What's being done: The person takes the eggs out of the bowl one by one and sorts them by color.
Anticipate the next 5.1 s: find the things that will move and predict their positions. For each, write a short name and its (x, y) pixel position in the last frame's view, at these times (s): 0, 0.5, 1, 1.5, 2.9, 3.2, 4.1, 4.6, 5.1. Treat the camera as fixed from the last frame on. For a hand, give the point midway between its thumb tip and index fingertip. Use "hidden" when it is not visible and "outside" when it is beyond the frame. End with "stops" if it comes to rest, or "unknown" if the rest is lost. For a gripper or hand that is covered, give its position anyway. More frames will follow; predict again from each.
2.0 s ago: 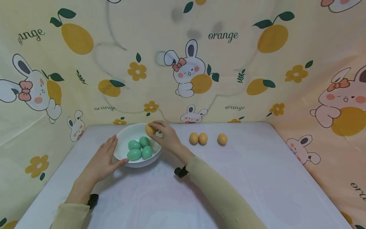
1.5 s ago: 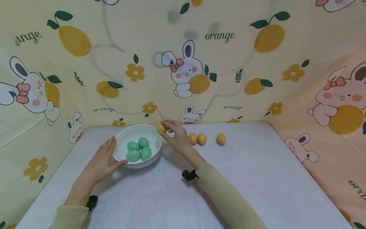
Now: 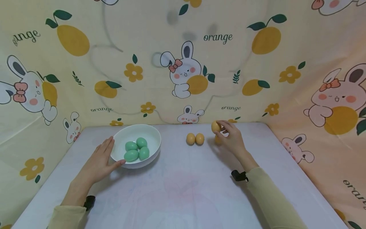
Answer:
yellow egg: (216, 127) (227, 131) (229, 137) (228, 139) hidden hidden (228, 139) stops
right hand: (219, 127) (230, 130) (232, 135) (230, 137) (224, 130) (212, 128) (164, 131) (146, 136) (142, 139)

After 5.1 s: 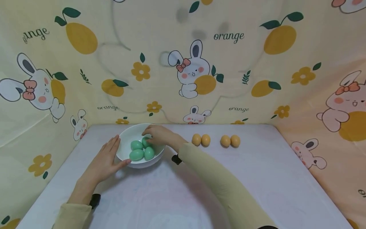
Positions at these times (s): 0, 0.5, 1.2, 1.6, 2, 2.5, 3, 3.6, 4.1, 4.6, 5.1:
green egg: (146, 142) (146, 142) (146, 141) (145, 137) (144, 132) (146, 129) (156, 129) (175, 136) (187, 145) (195, 153) (197, 160)
right hand: (148, 139) (147, 143) (148, 141) (146, 138) (147, 132) (149, 129) (159, 130) (178, 136) (190, 144) (197, 151) (199, 157)

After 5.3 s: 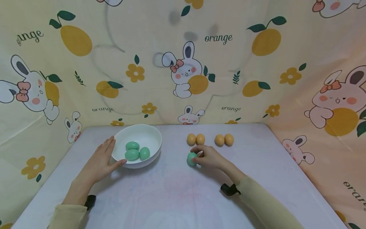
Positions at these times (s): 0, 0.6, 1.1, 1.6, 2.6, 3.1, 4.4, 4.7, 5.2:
right hand: (194, 156) (195, 155) (196, 155) (195, 147) (155, 140) (145, 146) (144, 154) (144, 153) (143, 151)

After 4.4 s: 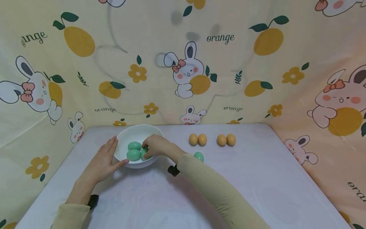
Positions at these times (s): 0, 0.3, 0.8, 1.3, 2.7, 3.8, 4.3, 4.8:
green egg: (145, 154) (145, 153) (143, 151) (142, 147) (173, 137) (208, 143) (209, 154) (210, 159)
right hand: (147, 154) (146, 153) (145, 150) (144, 147) (175, 138) (211, 144) (213, 154) (212, 158)

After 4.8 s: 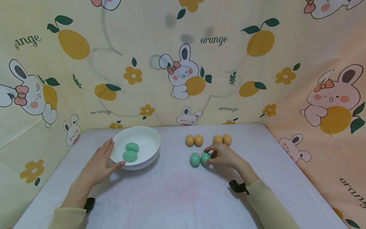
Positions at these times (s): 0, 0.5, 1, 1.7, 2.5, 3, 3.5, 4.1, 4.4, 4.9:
right hand: (208, 158) (207, 158) (208, 157) (204, 144) (175, 141) (154, 143) (140, 146) (131, 151) (130, 155) (132, 156)

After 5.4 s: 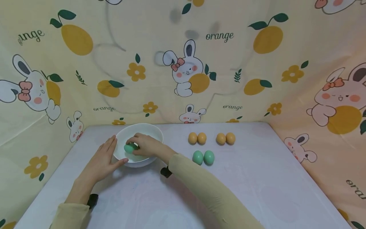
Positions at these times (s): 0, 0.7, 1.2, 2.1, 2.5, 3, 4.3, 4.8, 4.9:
green egg: (130, 149) (133, 137) (147, 132) (185, 130) (202, 132) (217, 140) (220, 157) stops
right hand: (133, 149) (135, 137) (150, 133) (187, 129) (204, 131) (219, 139) (220, 157) stops

